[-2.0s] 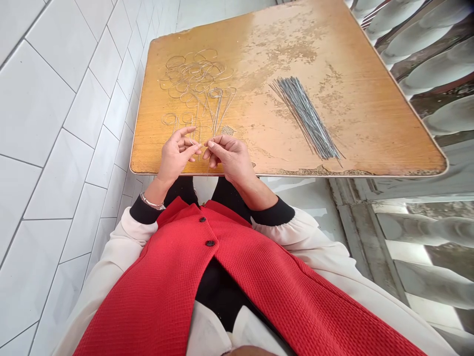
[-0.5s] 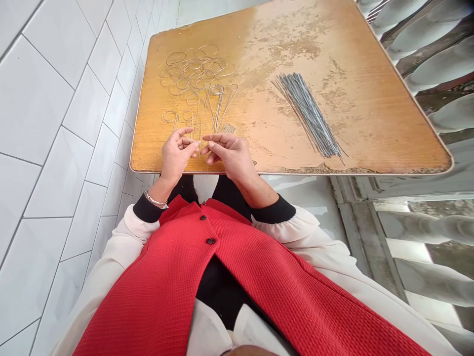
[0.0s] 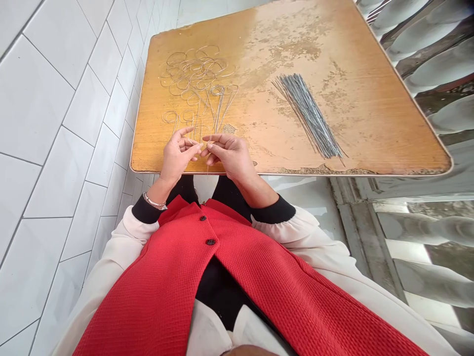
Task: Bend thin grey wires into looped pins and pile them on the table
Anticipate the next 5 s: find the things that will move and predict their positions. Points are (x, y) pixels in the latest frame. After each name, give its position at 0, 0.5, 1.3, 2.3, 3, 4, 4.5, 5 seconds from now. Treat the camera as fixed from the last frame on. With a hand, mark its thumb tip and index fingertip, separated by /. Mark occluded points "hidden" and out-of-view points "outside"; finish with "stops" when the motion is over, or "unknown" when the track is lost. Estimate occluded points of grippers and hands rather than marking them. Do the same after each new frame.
left hand: (202, 144)/(195, 128) (202, 147)/(197, 126) (195, 134)/(193, 141) (194, 140)/(193, 143) (197, 142)/(194, 144) (185, 143)/(187, 122) (189, 143)/(191, 124) (192, 140)/(193, 137)
right hand: (199, 143)/(203, 141) (199, 141)/(205, 147) (200, 141)/(209, 149) (200, 145)/(198, 144) (201, 143)/(205, 142) (192, 148)/(185, 141) stops

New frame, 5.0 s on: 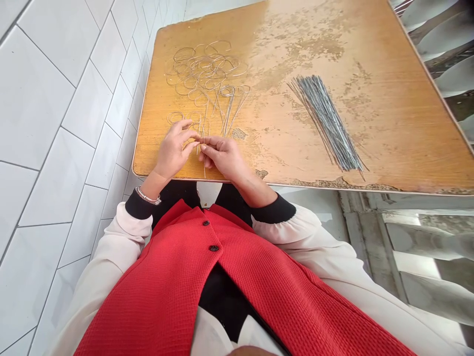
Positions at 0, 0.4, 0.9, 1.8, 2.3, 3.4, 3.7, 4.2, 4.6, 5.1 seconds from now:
left hand: (198, 143)/(199, 140) (191, 146)/(193, 130) (186, 149)/(193, 146) (192, 147)/(198, 142) (189, 146)/(194, 140) (187, 143)/(192, 143) (190, 143)/(191, 150) (188, 148)/(188, 152) (196, 151)/(195, 158) (200, 147)/(199, 151)
right hand: (197, 148)/(193, 145) (197, 147)/(195, 147) (217, 155)/(210, 154) (201, 185)/(190, 182) (203, 182)/(195, 183) (199, 178)/(192, 174) (202, 181)/(192, 177) (214, 171)/(206, 152) (204, 136)/(210, 147) (203, 139)/(209, 146)

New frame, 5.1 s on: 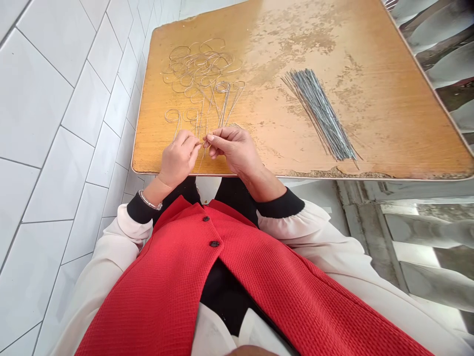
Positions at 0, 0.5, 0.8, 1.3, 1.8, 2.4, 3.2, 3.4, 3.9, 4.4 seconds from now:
thin grey wire: (204, 152) (216, 152) (210, 153) (209, 153) (208, 155) (207, 155) (199, 154) (200, 155) (205, 152) (205, 153)
left hand: (198, 143)/(197, 147) (204, 143)/(196, 123) (205, 138)/(203, 143) (204, 134)/(202, 142) (207, 143)/(195, 118) (204, 146)/(198, 116) (200, 143)/(199, 144) (201, 143)/(199, 143) (203, 144)/(200, 146) (203, 147)/(200, 136)
right hand: (200, 135)/(206, 142) (209, 130)/(216, 137) (207, 133)/(211, 139) (202, 134)/(212, 143) (202, 133)/(209, 141) (201, 135)/(207, 141) (200, 138)/(207, 146) (201, 141)/(208, 148) (202, 135)/(206, 143) (200, 143)/(197, 139)

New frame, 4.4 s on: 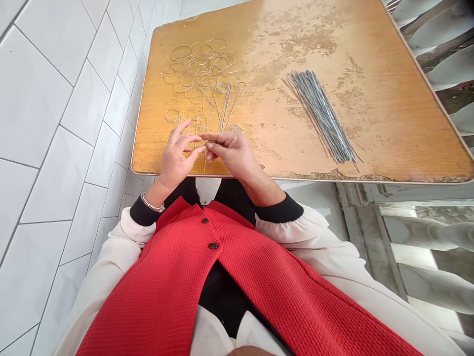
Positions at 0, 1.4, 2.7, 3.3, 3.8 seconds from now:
thin grey wire: hidden hidden (320, 141) (249, 153) (232, 128)
left hand: (203, 148)/(200, 136) (183, 152)/(179, 153) (184, 140)/(183, 142) (196, 108)/(204, 103) (191, 104)/(188, 114)
right hand: (200, 143)/(197, 139) (309, 130)/(327, 120) (327, 135)/(319, 132) (254, 157)/(251, 158) (234, 134)/(234, 136)

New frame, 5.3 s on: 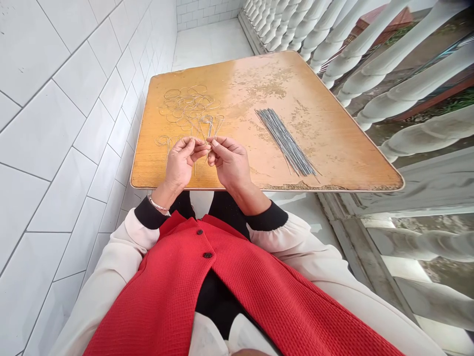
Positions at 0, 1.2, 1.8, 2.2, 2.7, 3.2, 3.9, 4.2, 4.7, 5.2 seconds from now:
thin grey wire: (208, 145) (214, 161) (208, 153) (208, 153) (207, 162) (208, 165) (204, 160) (206, 165) (205, 163) (204, 161)
left hand: (191, 138)/(196, 145) (187, 150)/(193, 146) (204, 150)/(196, 159) (205, 150)/(195, 164) (207, 154)/(200, 161) (187, 129)/(195, 139) (190, 140)/(198, 142) (191, 147)/(191, 151) (195, 144)/(201, 146) (196, 147)/(198, 145)
right hand: (208, 139)/(208, 142) (210, 153)/(212, 151) (208, 149)/(211, 149) (206, 152)/(210, 151) (205, 155)/(207, 153) (205, 160)/(205, 157) (199, 158)/(203, 159) (198, 157)/(201, 153) (199, 146)/(200, 148) (200, 144)/(200, 149)

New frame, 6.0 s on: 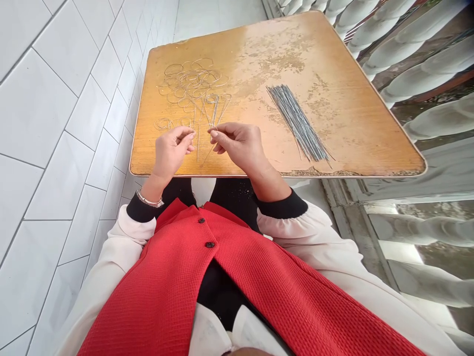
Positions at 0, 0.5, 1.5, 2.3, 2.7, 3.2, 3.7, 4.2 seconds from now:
thin grey wire: (208, 146) (205, 131) (201, 142) (209, 143) (210, 144) (211, 149) (207, 150) (207, 150)
left hand: (194, 131)/(195, 135) (199, 130)/(201, 135) (193, 129)/(193, 127) (202, 132)/(199, 127) (199, 131)/(198, 126) (200, 131)/(198, 126) (200, 140)/(198, 133) (201, 143)/(198, 137)
right hand: (205, 131)/(207, 137) (206, 125)/(203, 132) (201, 136)/(203, 142) (206, 133)/(212, 142) (209, 133)/(211, 140) (205, 136)/(210, 145) (203, 143)/(202, 138) (202, 142)/(206, 142)

